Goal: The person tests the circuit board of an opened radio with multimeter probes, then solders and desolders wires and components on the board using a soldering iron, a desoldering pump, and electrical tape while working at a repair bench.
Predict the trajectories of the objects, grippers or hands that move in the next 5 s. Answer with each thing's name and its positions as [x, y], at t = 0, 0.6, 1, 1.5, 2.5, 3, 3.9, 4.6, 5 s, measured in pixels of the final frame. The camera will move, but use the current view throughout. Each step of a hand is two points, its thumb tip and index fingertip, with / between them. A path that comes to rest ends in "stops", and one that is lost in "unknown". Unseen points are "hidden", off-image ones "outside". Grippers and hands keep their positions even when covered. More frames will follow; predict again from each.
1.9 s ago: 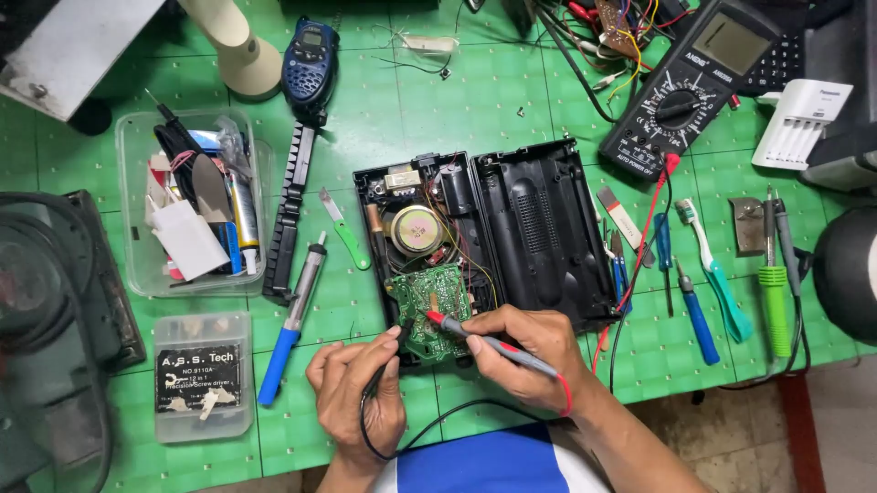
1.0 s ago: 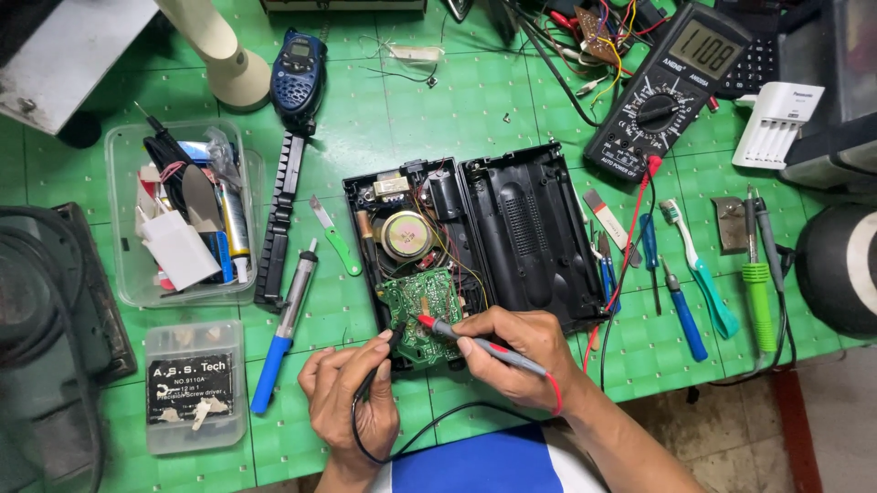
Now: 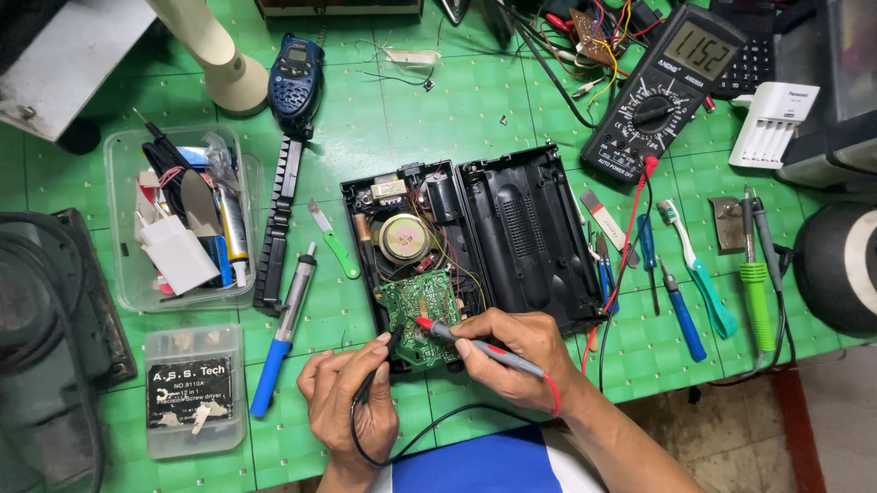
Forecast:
red and grey multimeter probe: [482, 348] [481, 348] [478, 346] [477, 348] [552, 309] [541, 305] stops
black multimeter probe: [380, 362] [380, 362] [380, 362] [382, 364] [358, 391] [352, 382] [343, 394] stops
left hand: [384, 366]/[382, 351] [384, 366]/[382, 351] [384, 365]/[382, 350] [384, 366]/[385, 351] [372, 425]/[383, 387] [365, 399]/[365, 368] [350, 400]/[357, 373] stops
right hand: [460, 346]/[461, 335] [461, 345]/[460, 335] [460, 345]/[459, 334] [461, 347]/[458, 335] [589, 324]/[563, 305] [722, 298]/[735, 284] [794, 263]/[753, 230] [791, 268]/[746, 240] [786, 270]/[745, 245]

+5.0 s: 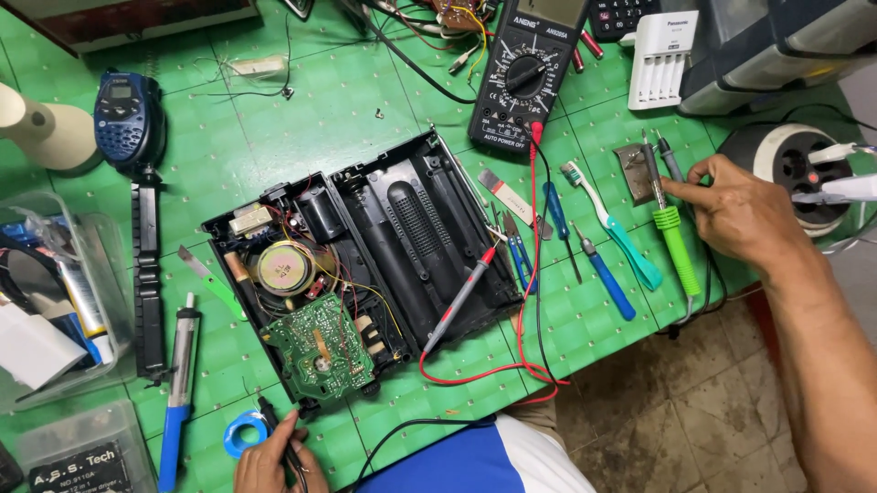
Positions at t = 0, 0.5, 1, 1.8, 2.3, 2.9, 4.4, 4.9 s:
black multimeter probe: [275, 429] [278, 430] [279, 428] [279, 428] [278, 425] [274, 421] [246, 418] [246, 418]
blue spool of solder wire: [245, 433] [245, 433] [245, 433] [245, 433] [245, 433] [245, 433] [245, 433] [203, 439]
left hand: [288, 442]/[290, 407] [290, 441]/[292, 406] [298, 445]/[294, 407] [298, 448]/[295, 406] [299, 447]/[293, 405] [296, 444]/[287, 402] [251, 442]/[206, 409] [216, 447]/[173, 426]
right hand: [706, 206]/[664, 188] [707, 189]/[664, 169] [690, 171]/[659, 134] [688, 175]/[655, 137] [674, 160]/[669, 141] [694, 174]/[705, 172] unknown

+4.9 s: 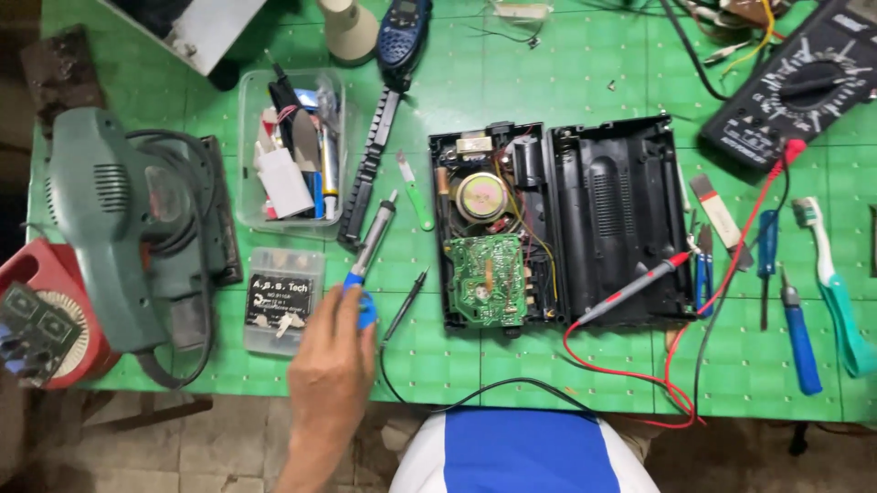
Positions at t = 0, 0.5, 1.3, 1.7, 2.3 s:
blue spool of solder wire: [364, 311] [515, 332] [659, 304] [663, 303] [670, 291]
green-handled soldering iron: hidden outside [825, 385] stops
left hand: [371, 322]/[353, 290] [541, 352]/[531, 308] [698, 307]/[692, 315] stops

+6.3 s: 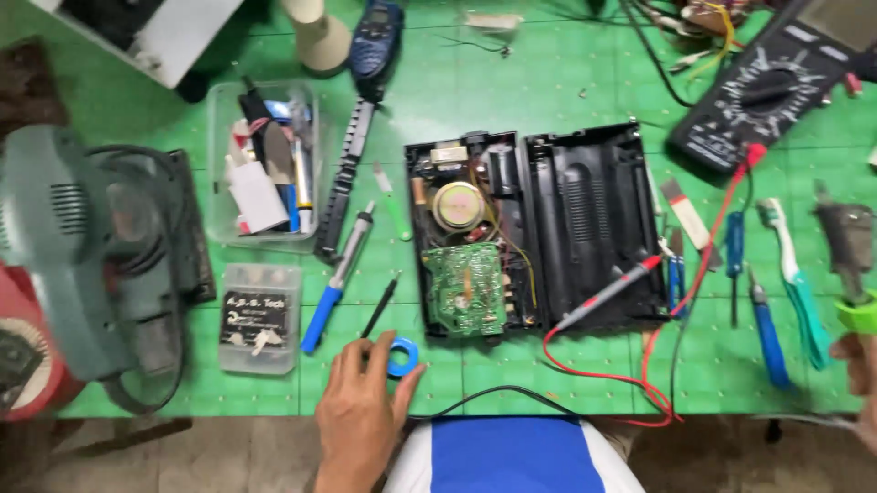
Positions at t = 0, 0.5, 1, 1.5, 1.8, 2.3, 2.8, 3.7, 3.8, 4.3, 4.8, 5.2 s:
blue spool of solder wire: [400, 357] [390, 315] [476, 194] [501, 165] [500, 162] [500, 161] [500, 160] [489, 157] [475, 148] [441, 101] [448, 93] [447, 96]
green-handled soldering iron: [859, 315] [824, 227] [684, 179] [655, 196] [650, 199] [643, 198] [643, 198] stops
left hand: [422, 366]/[390, 333] [409, 331]/[376, 282] [499, 202]/[484, 165] [517, 178]/[506, 137] [513, 177]/[506, 132] [510, 172]/[501, 113] [511, 171]/[500, 113] [504, 169]/[487, 114] [492, 162]/[467, 107] [451, 112]/[432, 76] [446, 106]/[437, 90] [445, 113]/[433, 87]
right hand: [864, 313]/[839, 354] [842, 246]/[827, 240] [701, 200]/[709, 182] [673, 208]/[678, 193] [669, 211]/[674, 197] [657, 208]/[668, 197] [654, 208]/[668, 198] [652, 203]/[670, 202] [650, 203]/[669, 203] [648, 201]/[664, 196] [655, 196]/[665, 192] [657, 199]/[664, 194]

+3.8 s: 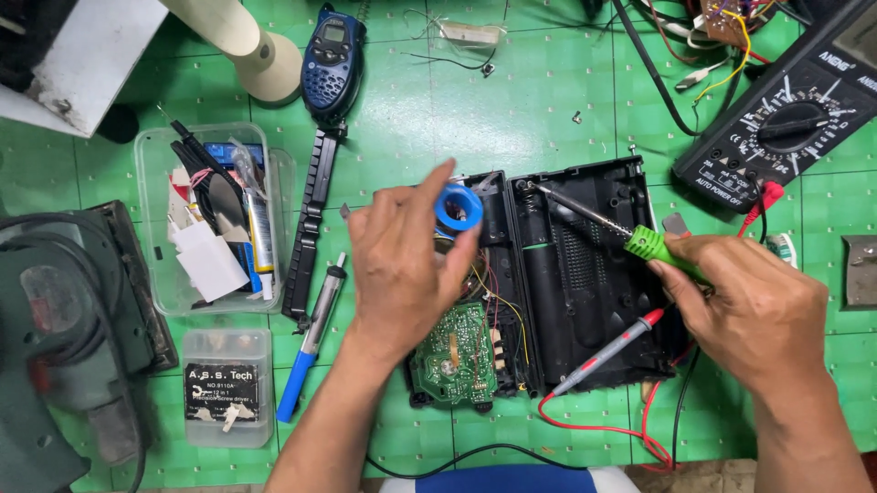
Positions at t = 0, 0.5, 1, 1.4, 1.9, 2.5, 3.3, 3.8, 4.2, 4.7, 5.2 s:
blue spool of solder wire: [458, 210] [417, 138] [425, 123] [424, 124] stops
left hand: [479, 224]/[447, 168] [429, 152]/[405, 110] [423, 138]/[412, 120] [424, 144]/[407, 116] [406, 134]/[386, 102] [329, 266]/[320, 259] [330, 283]/[322, 274] [333, 291]/[326, 280] [337, 288]/[327, 280] [342, 289]/[329, 281] [342, 297]/[332, 281]
right hand: [656, 253]/[677, 255] [654, 253]/[672, 248] [663, 249]/[674, 246] [665, 251]/[673, 247] [662, 254]/[675, 251] [663, 256]/[676, 251] [670, 255]/[683, 252] [671, 258]/[687, 256] [665, 256]/[679, 254] [671, 253]/[686, 253] [684, 252]/[695, 241]

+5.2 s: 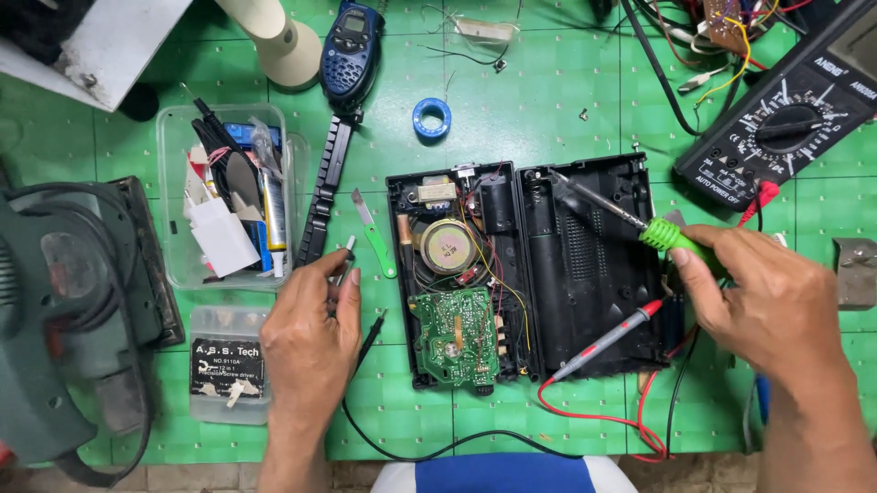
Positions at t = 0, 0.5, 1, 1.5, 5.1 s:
green-handled soldering iron: [662, 236] [681, 216] [695, 199] [684, 183] [738, 248]
blue and silver desoldering pump: [340, 268] [340, 268] [340, 268] [340, 268] [186, 472]
left hand: [351, 275]/[342, 259] [353, 283]/[344, 274] [359, 306]/[356, 296] [367, 322]/[363, 313] outside/[133, 462]
right hand: [682, 245]/[693, 235] [705, 224]/[708, 211] [723, 202]/[725, 196] [711, 182]/[713, 179] [757, 267]/[747, 249]

